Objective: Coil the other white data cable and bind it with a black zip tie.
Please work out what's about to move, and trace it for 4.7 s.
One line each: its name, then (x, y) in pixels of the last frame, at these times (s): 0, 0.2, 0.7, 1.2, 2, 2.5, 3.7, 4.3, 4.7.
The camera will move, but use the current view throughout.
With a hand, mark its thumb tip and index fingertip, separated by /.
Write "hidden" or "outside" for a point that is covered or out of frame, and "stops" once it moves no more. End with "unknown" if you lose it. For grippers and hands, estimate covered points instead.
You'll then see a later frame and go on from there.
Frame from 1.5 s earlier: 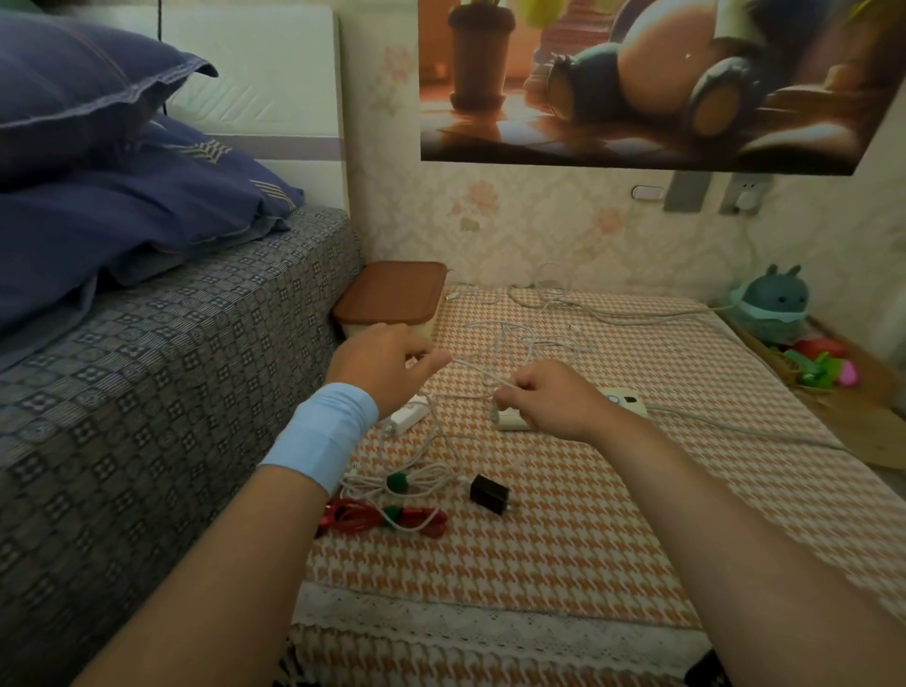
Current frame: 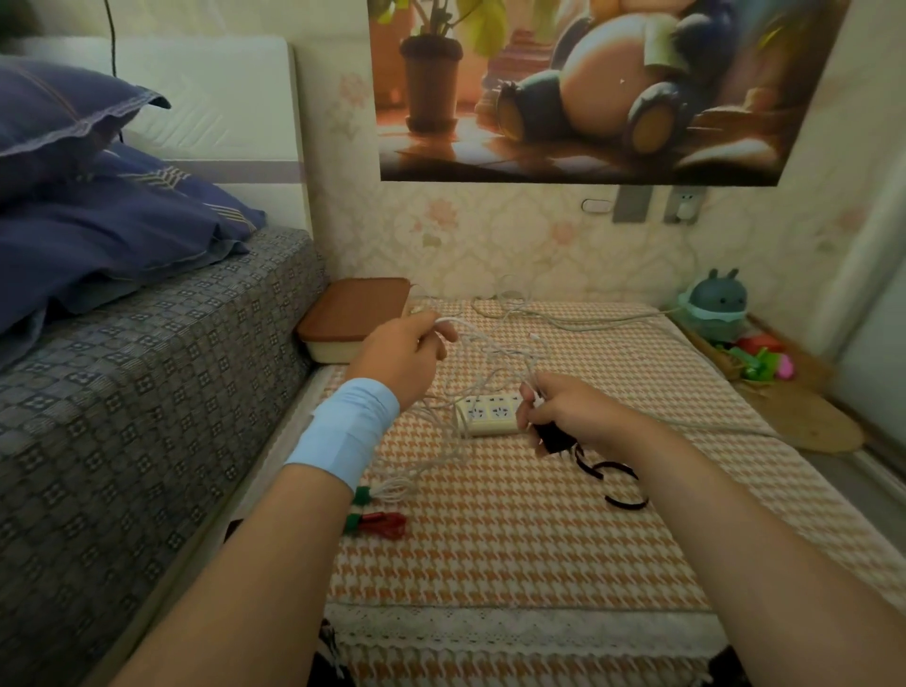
white data cable with black charger plug: (474, 375) (497, 372) (498, 386) (467, 395) (493, 402) (504, 396) (549, 444) (531, 408) (526, 400)
left hand: (429, 330)/(453, 342) (470, 344)/(476, 328) (516, 384)/(501, 406) (445, 353)/(450, 370) (494, 379)/(495, 403) (462, 335)/(476, 349) (438, 354)/(420, 346) (518, 417)/(524, 415) (452, 419)/(444, 414)
right hand: (533, 418)/(530, 409) (550, 369)/(554, 393) (558, 367)/(543, 385) (560, 374)/(567, 398) (579, 352)/(565, 377) (509, 376)/(505, 413) (537, 409)/(530, 430) (532, 382)/(517, 391) (540, 378)/(525, 384)

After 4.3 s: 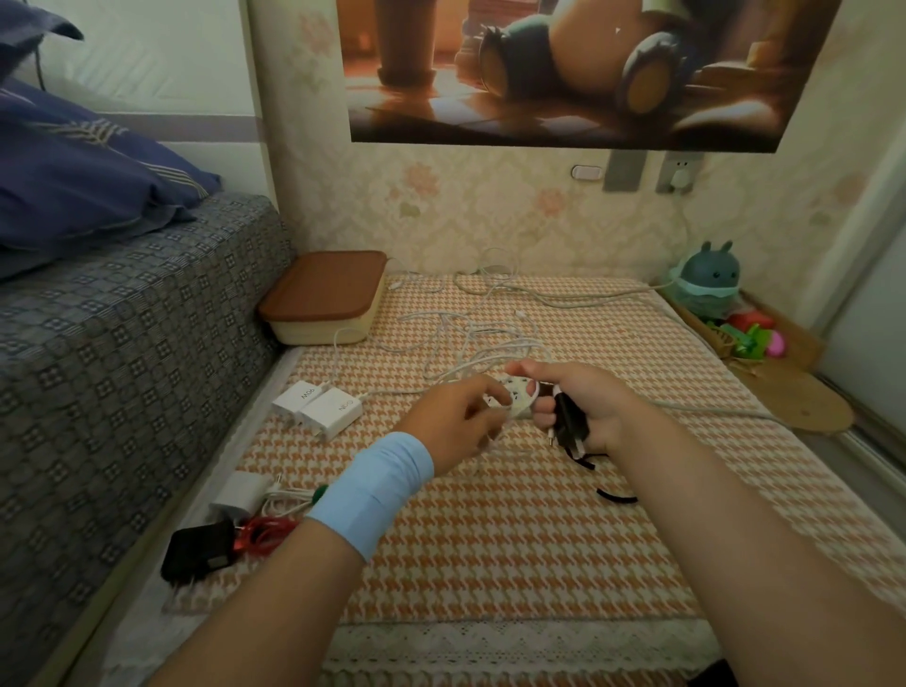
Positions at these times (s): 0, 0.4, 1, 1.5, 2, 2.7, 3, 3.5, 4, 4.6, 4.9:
white data cable with black charger plug: (517, 397) (511, 387) (523, 382) (502, 384) (477, 407) (498, 383) (489, 381) (477, 378) (470, 400) (457, 409) (475, 401)
left hand: (502, 408)/(509, 405) (428, 408)/(420, 403) (501, 369)/(508, 346) (490, 376)/(498, 400) (432, 348)/(440, 350) (501, 385)/(506, 380) (491, 401)/(492, 416) (437, 381)/(453, 397) (421, 355)/(437, 356) (401, 353)/(402, 350) (423, 329)/(464, 353)
right hand: (519, 367)/(501, 377) (527, 362)/(510, 369) (530, 365)/(515, 369) (520, 342)/(511, 360) (450, 439)/(451, 450) (492, 356)/(477, 363) (471, 368)/(489, 398) (546, 343)/(513, 347) (442, 429)/(432, 410) (459, 454)/(466, 475) (472, 398)/(462, 417)

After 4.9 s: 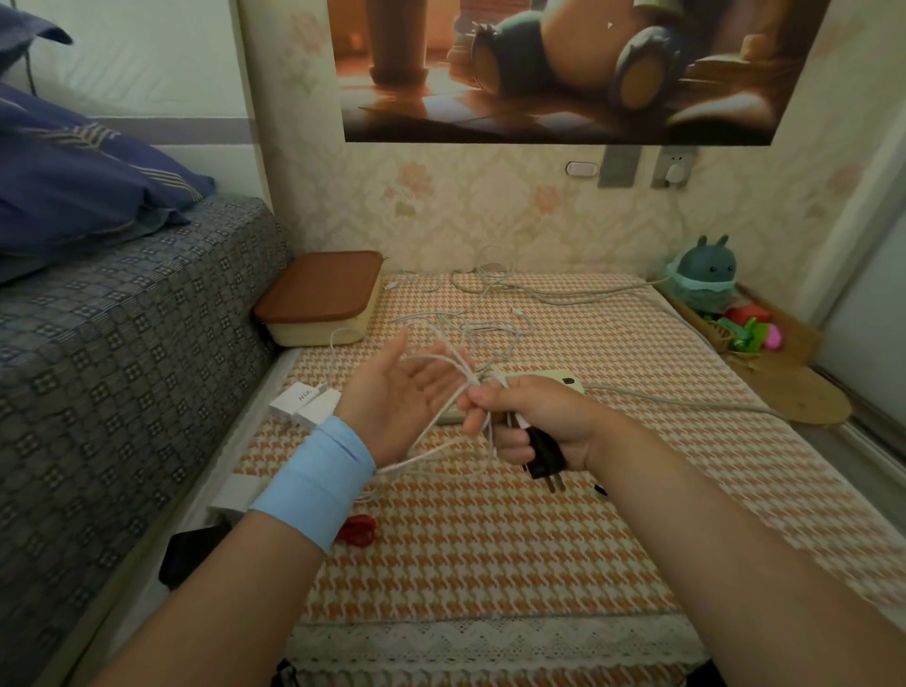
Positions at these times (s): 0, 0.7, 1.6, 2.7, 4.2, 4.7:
white data cable with black charger plug: (470, 399) (494, 401) (491, 395) (476, 412) (505, 384) (525, 371)
left hand: (418, 329)/(459, 352) (510, 424)/(494, 380) (490, 407)/(495, 403) (476, 448)/(465, 446) (411, 384)/(421, 338) (541, 428)/(525, 416)
right hand: (467, 397)/(458, 417) (513, 361)/(500, 369) (450, 367)/(456, 406) (490, 387)/(480, 409) (545, 346)/(534, 359) (545, 340)/(539, 348)

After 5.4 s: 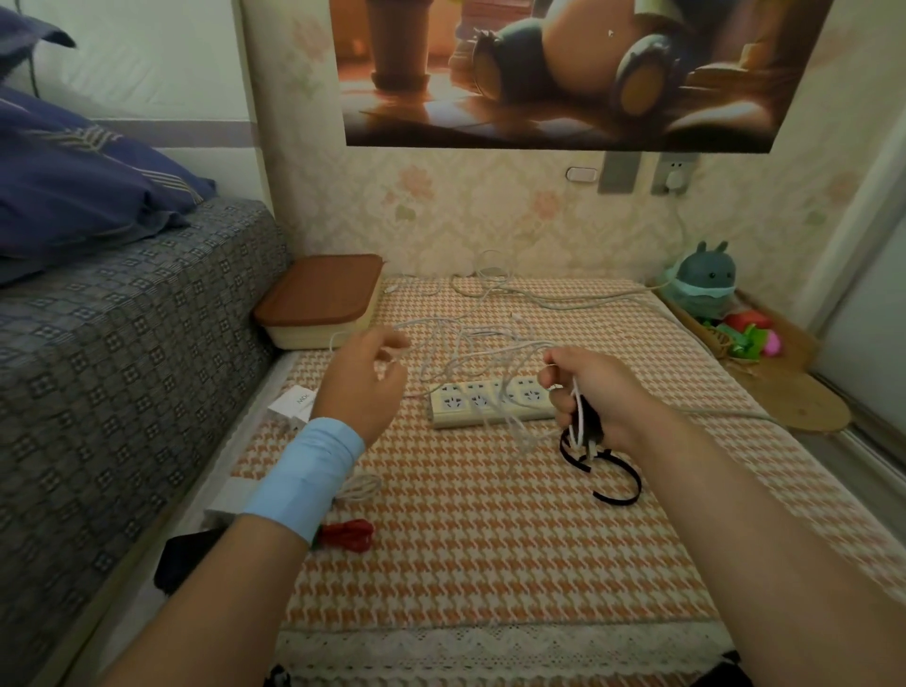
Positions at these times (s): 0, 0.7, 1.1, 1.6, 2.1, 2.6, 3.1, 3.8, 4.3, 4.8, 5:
white data cable with black charger plug: (527, 385) (498, 397) (489, 408) (480, 406) (469, 415) (494, 423) (471, 440) (488, 409) (482, 386) (484, 394) (486, 397)
left hand: (399, 361)/(413, 346) (455, 389)/(469, 397) (450, 372)/(464, 371) (437, 375)/(452, 378) (444, 390)/(451, 395) (468, 382)/(445, 393) (447, 364)/(418, 371) (468, 379)/(490, 402) (416, 344)/(430, 361) (439, 330)/(456, 353) (442, 333)/(460, 353)
right hand: (551, 353)/(541, 364) (495, 362)/(510, 394) (460, 384)/(468, 430) (500, 428)/(500, 433) (519, 466)/(531, 470) (454, 411)/(458, 416) (434, 487)/(461, 486) (459, 436)/(455, 441) (484, 385)/(471, 443) (456, 408)/(458, 436) (444, 424)/(461, 447)

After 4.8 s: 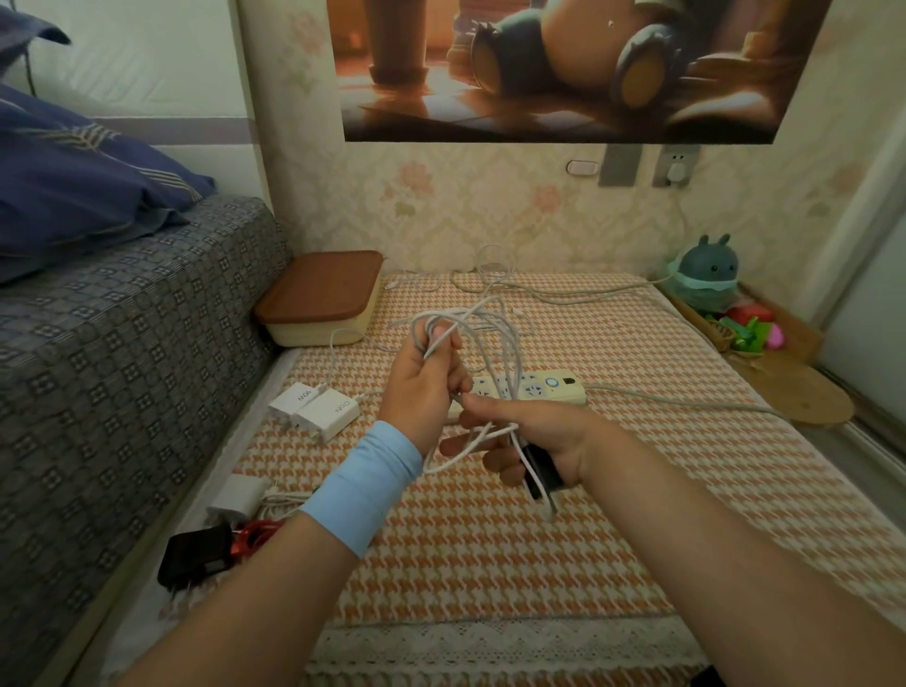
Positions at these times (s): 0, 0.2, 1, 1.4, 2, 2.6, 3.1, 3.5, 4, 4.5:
white data cable with black charger plug: (484, 390) (487, 392) (478, 397) (483, 402) (486, 441) (488, 427) (471, 439) (495, 410) (485, 394) (478, 380)
left hand: (439, 325)/(456, 348) (441, 328)/(460, 348) (433, 348)/(439, 336) (428, 371)/(439, 365) (495, 493)/(489, 418) (488, 402)/(474, 445) (484, 480)/(464, 472) (494, 437)/(484, 448) (471, 373)/(471, 399) (499, 385)/(486, 381)
right hand: (456, 403)/(459, 432) (445, 420)/(462, 443) (489, 454)/(493, 442) (489, 455)/(491, 449) (482, 463)/(474, 460) (486, 466)/(461, 403) (468, 453)/(484, 449) (494, 402)/(486, 412) (484, 440)/(495, 423) (481, 379)/(459, 377)

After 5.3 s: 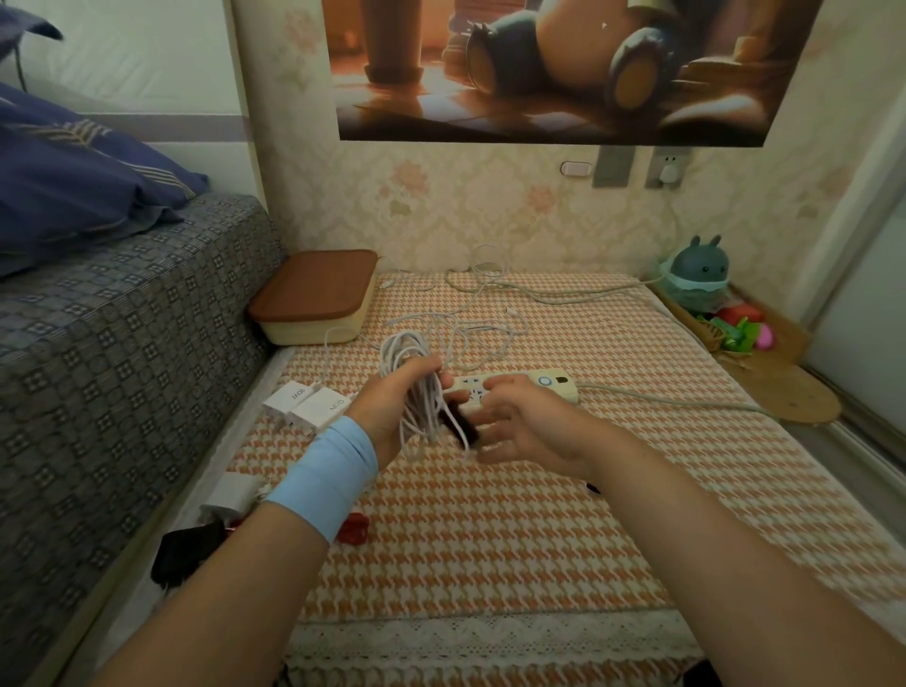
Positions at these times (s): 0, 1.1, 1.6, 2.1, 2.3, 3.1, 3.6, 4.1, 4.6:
white data cable with black charger plug: (422, 394) (480, 430) (480, 443) (528, 418) (543, 410) (491, 413) (482, 410) (480, 398) (472, 403)
black zip tie: (593, 487) (593, 487) (593, 487) (593, 487) (593, 487) (599, 443) (527, 413) (516, 427) (491, 434)
left hand: (445, 361)/(449, 376) (525, 461)/(510, 430) (531, 447)/(524, 476) (575, 430)/(541, 430) (587, 399)/(561, 428) (519, 402)/(514, 430) (498, 403)/(493, 427) (480, 409)/(474, 422) (461, 412)/(470, 429)
right hand: (475, 404)/(466, 402) (466, 388)/(499, 414) (477, 380)/(493, 416) (525, 366)/(537, 393) (553, 343)/(550, 370) (574, 423)/(558, 447) (492, 394)/(492, 392) (466, 377)/(494, 387) (453, 384)/(494, 415)

